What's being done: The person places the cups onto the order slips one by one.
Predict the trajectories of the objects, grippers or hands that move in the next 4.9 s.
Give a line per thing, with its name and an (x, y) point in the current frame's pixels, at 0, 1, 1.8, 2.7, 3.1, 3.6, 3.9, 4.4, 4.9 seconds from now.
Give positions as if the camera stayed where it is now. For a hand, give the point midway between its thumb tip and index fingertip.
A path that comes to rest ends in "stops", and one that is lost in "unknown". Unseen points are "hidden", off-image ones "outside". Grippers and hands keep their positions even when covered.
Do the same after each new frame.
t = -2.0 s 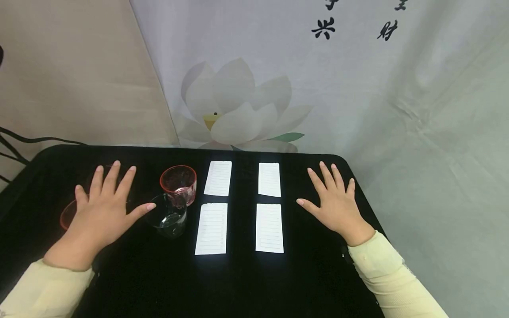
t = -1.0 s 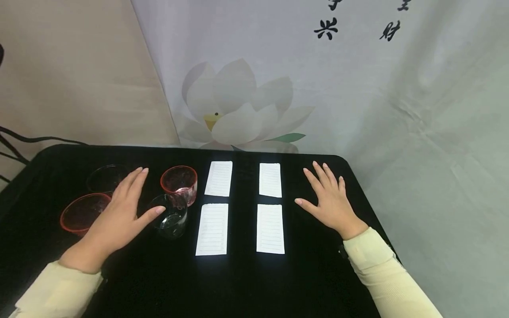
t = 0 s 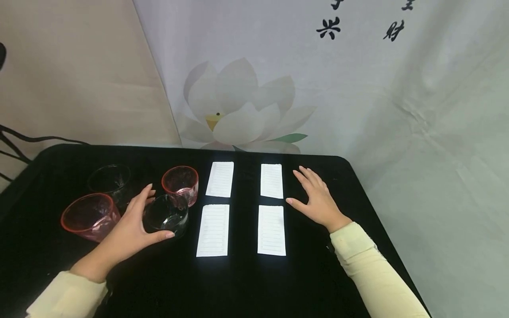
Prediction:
dark green glass cup: (168, 216) (166, 215) (168, 216) (168, 217) (175, 216) (195, 209) (210, 197) (227, 181) (243, 171)
left hand: (157, 207) (158, 215) (162, 216) (162, 217) (170, 216) (190, 208) (204, 199) (220, 182) (237, 172)

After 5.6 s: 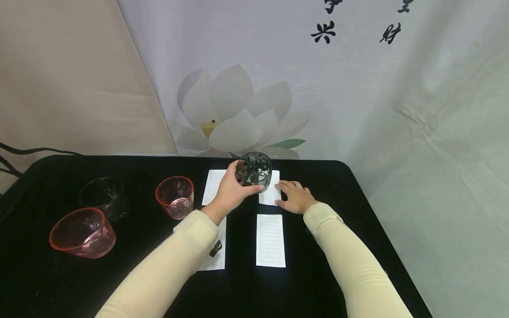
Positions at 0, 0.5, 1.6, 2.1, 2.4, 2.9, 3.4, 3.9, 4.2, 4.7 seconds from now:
dark green glass cup: (254, 171) (261, 172) hidden (266, 176) (267, 176) (270, 177) stops

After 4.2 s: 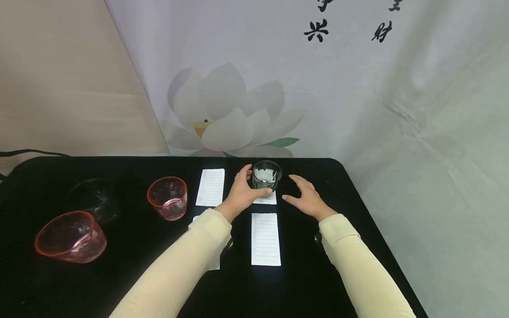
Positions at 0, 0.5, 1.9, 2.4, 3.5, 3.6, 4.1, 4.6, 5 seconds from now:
left hand: (255, 177) (246, 178) (189, 180) (164, 178) (149, 187) (150, 188) (151, 191) stops
right hand: (282, 185) (288, 180) (275, 179) (261, 180) (233, 182) (230, 182) (220, 185) (214, 186) (210, 185)

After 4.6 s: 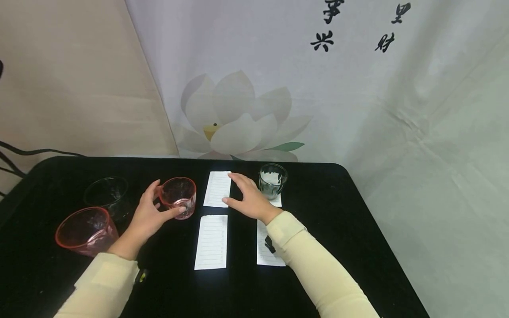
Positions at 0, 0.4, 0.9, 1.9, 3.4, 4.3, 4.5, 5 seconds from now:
pink glass cup: (178, 198) (174, 194) (176, 195) (176, 194) (174, 192) (180, 171) (185, 171) (195, 169)
left hand: (166, 193) (165, 193) (169, 195) (171, 195) (169, 194) (175, 175) (181, 173) (190, 171)

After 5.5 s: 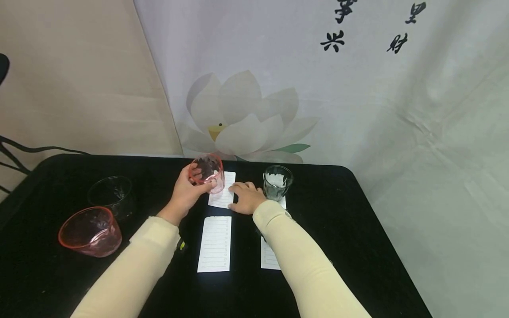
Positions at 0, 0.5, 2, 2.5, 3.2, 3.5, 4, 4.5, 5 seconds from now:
pink glass cup: (208, 174) (212, 178) (217, 180) stops
left hand: (200, 173) (204, 177) (209, 180) (210, 180) (210, 177) (204, 177) (197, 179) (184, 185) (172, 189)
right hand: (224, 196) (224, 196) (225, 196) (225, 196) (227, 196) (229, 196) (230, 198) (232, 199) (238, 202)

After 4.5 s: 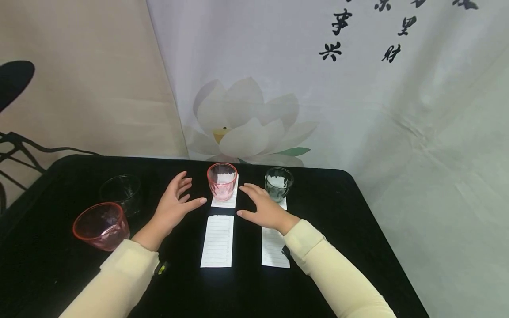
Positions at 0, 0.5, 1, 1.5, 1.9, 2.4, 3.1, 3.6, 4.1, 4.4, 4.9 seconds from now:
left hand: (190, 185) (179, 189) (165, 193) (142, 195) (124, 198) (101, 201) (77, 209) (80, 217) (88, 221) (91, 222) (93, 221)
right hand: (235, 199) (241, 202) (248, 208) (256, 215) (263, 222) (271, 230) (277, 237) (279, 242) stops

